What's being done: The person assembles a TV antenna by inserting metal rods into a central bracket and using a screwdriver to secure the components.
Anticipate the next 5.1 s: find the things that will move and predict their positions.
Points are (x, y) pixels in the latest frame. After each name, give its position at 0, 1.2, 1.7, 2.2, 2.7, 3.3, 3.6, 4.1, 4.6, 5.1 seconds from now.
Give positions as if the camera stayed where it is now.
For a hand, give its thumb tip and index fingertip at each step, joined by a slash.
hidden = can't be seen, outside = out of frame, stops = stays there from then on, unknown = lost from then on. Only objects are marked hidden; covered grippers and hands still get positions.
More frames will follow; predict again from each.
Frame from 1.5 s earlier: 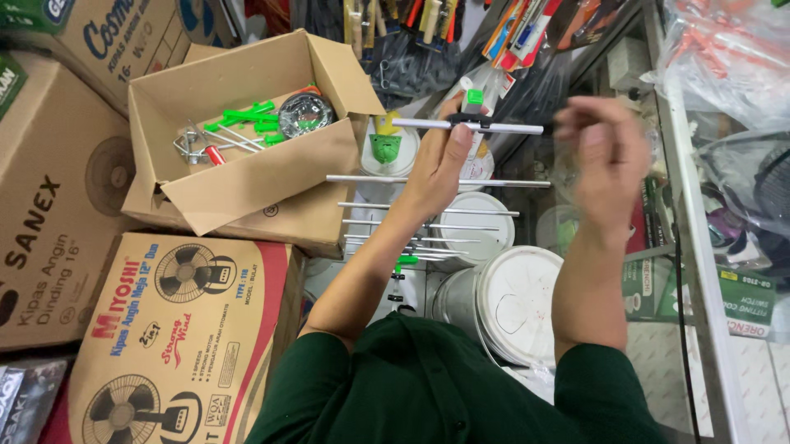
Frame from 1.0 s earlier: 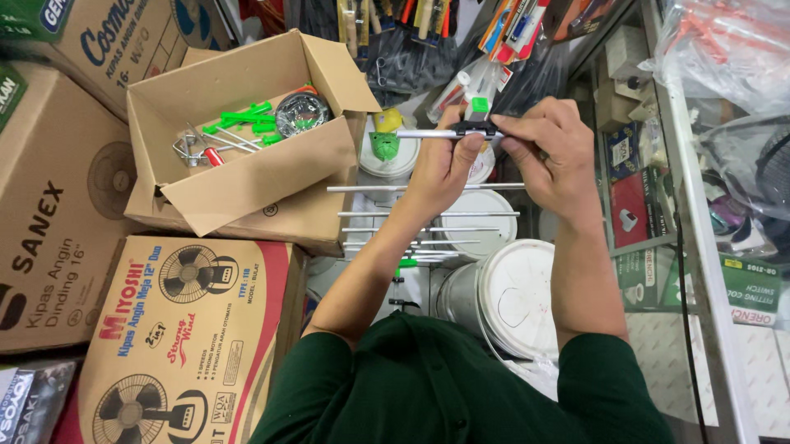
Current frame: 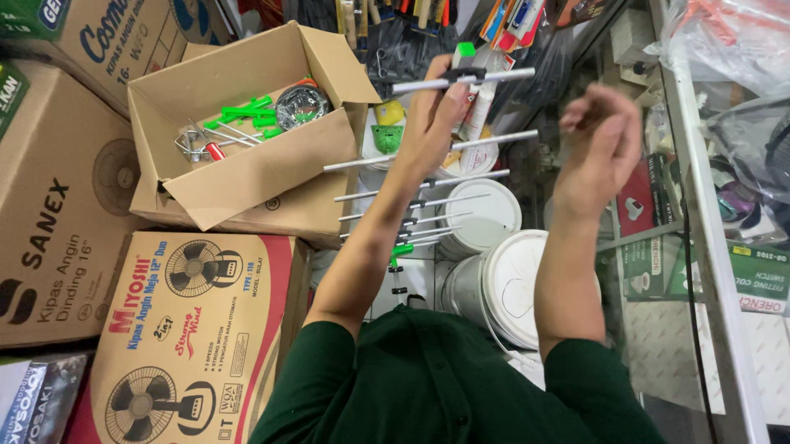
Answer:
TV antenna with silver rods and green housing: (430, 183) (454, 144) (445, 148) (439, 164) (449, 163) (459, 159) (457, 166) (462, 179) (453, 167) (464, 154)
left hand: (457, 82)/(467, 65) (453, 121)/(419, 70) (410, 222)/(397, 207) (437, 224)/(431, 216) (430, 216)/(424, 206) (434, 187)/(431, 180) (427, 187)/(422, 180) (436, 203)/(432, 197) (425, 195)/(422, 188) (437, 194)/(436, 189)
right hand: (610, 116)/(586, 94) (433, 177)/(432, 177) (441, 136)/(441, 141) (437, 145)/(439, 146) (439, 160)/(452, 141) (447, 181)/(475, 147) (420, 274)/(437, 248) (431, 284)/(432, 280) (436, 273)/(436, 261) (443, 221)/(452, 198)

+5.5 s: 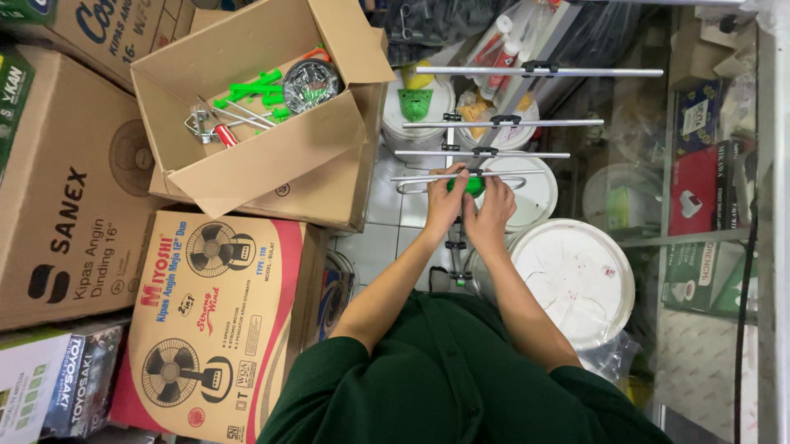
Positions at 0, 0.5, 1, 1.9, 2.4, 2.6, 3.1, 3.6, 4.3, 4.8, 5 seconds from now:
TV antenna with silver rods and green housing: (500, 126) (491, 124) (477, 126) (451, 149) (407, 155) (386, 159) (335, 190) (293, 183) (254, 194) (249, 188) (255, 191)
left hand: (465, 174)/(463, 167) (461, 182)/(459, 173) (430, 250)/(416, 223) (422, 274)/(422, 254) (394, 295)/(392, 266) (390, 298)/(386, 268) (392, 290)/(385, 266) (369, 274)/(353, 251) (317, 277)/(311, 251) (311, 273)/(306, 258) (315, 275)/(309, 258)
right hand: (466, 198)/(486, 173) (455, 210)/(467, 174) (435, 224)/(450, 194) (415, 270)/(430, 237) (389, 295)/(400, 256) (379, 304)/(390, 265) (353, 303)/(362, 255) (316, 284)/(331, 245) (288, 273)/(285, 236) (310, 284)/(288, 248) (310, 289)/(293, 250)

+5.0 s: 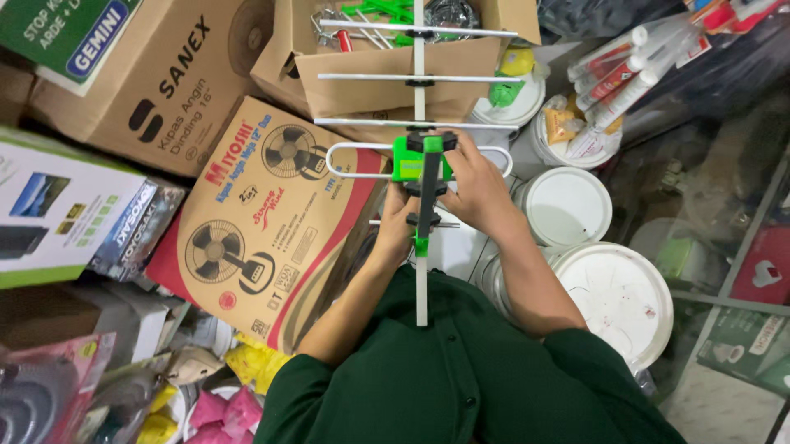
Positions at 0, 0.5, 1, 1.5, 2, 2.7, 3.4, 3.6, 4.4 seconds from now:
TV antenna with silver rods and green housing: (420, 81) (421, 82) (426, 80) (465, 80) (463, 97) (500, 130) (488, 116) (492, 120) (492, 131)
left hand: (423, 185)/(419, 171) (420, 193)/(419, 187) (432, 191)/(435, 178) (482, 189)/(484, 175) (492, 220)/(496, 208) (328, 17)/outside outside outside outside
right hand: (432, 185)/(437, 143) (492, 166)/(518, 137) (495, 154)/(519, 121) (464, 104)/(476, 113) (461, 132)/(480, 130) (483, 158)/(504, 160) (469, 188)/(473, 182) (468, 192)/(469, 187) (468, 197)/(469, 191)

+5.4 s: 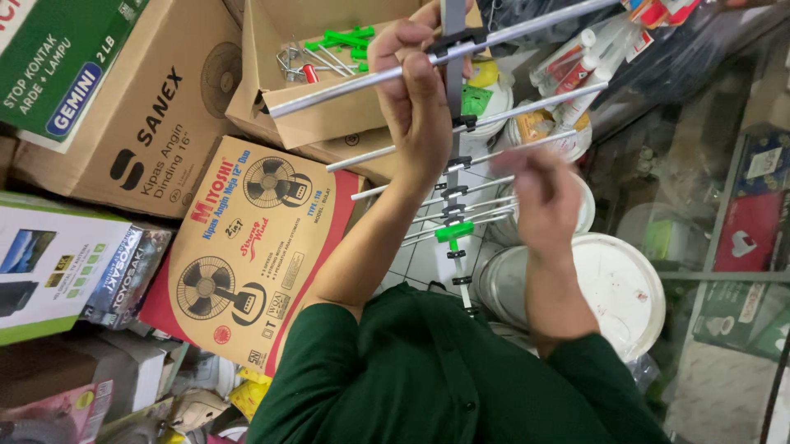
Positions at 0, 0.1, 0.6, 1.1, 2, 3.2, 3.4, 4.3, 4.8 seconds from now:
TV antenna with silver rods and green housing: (457, 154) (460, 160) (454, 174) (451, 175) (448, 176) (449, 176) (448, 176) (448, 166) (505, 165)
left hand: (415, 63)/(422, 40) (416, 72)/(427, 46) (445, 82)/(427, 26) (435, 80)/(428, 26) (432, 77)/(431, 28) (439, 77)/(434, 30) (435, 76)/(430, 28) (421, 67)/(412, 18) (518, 76)/(508, 28)
right hand: (507, 179)/(501, 158) (539, 121)/(542, 82) (518, 64)/(488, 71) (522, 63)/(486, 75) (522, 63)/(494, 72) (521, 66)/(493, 73) (513, 65)/(488, 74) (545, 169)/(555, 154) (464, 207)/(492, 175)

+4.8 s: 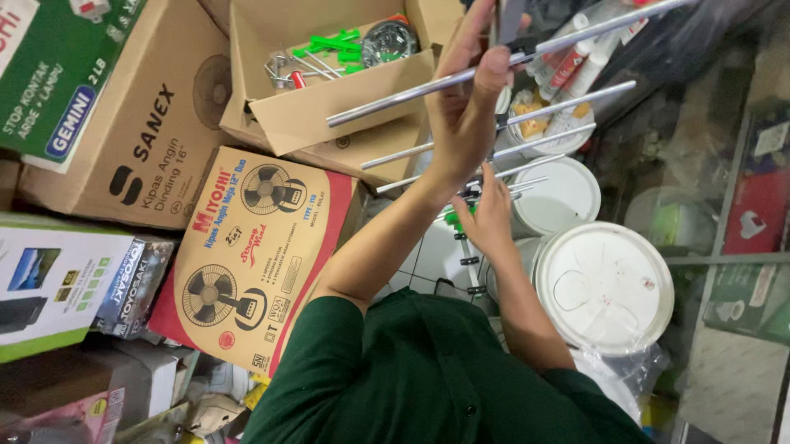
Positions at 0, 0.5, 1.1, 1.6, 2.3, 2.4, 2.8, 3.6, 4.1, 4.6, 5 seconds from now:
TV antenna with silver rods and green housing: (490, 154) (536, 141) (519, 145) (509, 150) (452, 140) (441, 141) (325, 135) (257, 106) (256, 108) (264, 119) (272, 122)
left hand: (499, 62)/(489, 12) (483, 223)/(485, 203) (436, 271)/(428, 233) (414, 281)/(408, 246) (343, 319)/(341, 304) (335, 318)/(332, 300) (258, 305)/(248, 309) (192, 245)/(180, 266) (199, 229)/(188, 251) (198, 226)/(189, 253) (201, 230)/(185, 260)
right hand: (457, 199)/(485, 164) (524, 150)/(549, 125) (534, 101)/(562, 75) (523, 122)/(577, 69) (472, 193)/(456, 129) (464, 192)/(446, 129) (344, 161)/(325, 128) (286, 84)/(265, 60) (377, 41)/(370, 17) (378, 59)/(371, 44) (357, 54)/(341, 35)

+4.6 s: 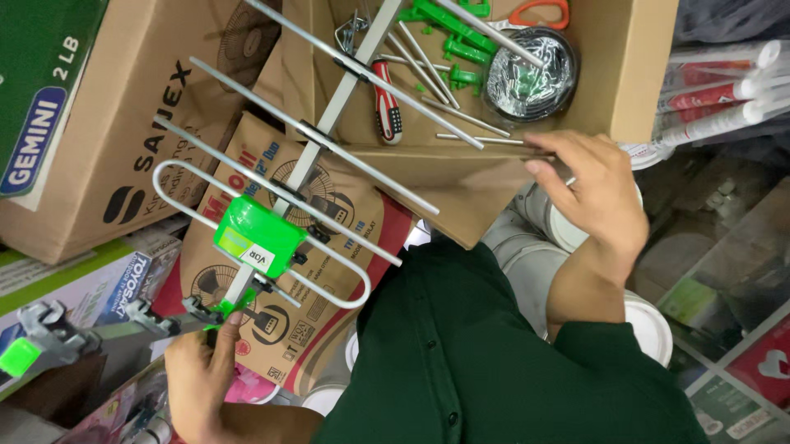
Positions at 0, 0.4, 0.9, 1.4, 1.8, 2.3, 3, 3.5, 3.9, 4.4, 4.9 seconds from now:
TV antenna with silver rods and green housing: (318, 136) (329, 138) (325, 136) (321, 129) (325, 127) (337, 169) (441, 309) (484, 370) (498, 377) (503, 322) (519, 344)
short metal rod: (427, 64) (427, 64) (408, 53) (404, 69) (462, 89) (590, 236) (502, 417) (610, 427) (650, 435) outside outside
left hand: (237, 316)/(226, 343) (239, 317)/(221, 349) (237, 316)/(222, 351) (240, 318)/(222, 330) (243, 339)/(226, 338) (276, 381)/(268, 331) (408, 443)/(400, 397) (458, 429)/(439, 384) (424, 432)/(430, 394) (411, 259)/(478, 251) (498, 321)/(535, 312)
right hand: (530, 163)/(530, 135) (494, 117)/(479, 77) (434, 98)/(423, 85) (433, 95)/(432, 77) (490, 111)/(474, 102) (587, 273)/(608, 243) outside outside outside outside outside

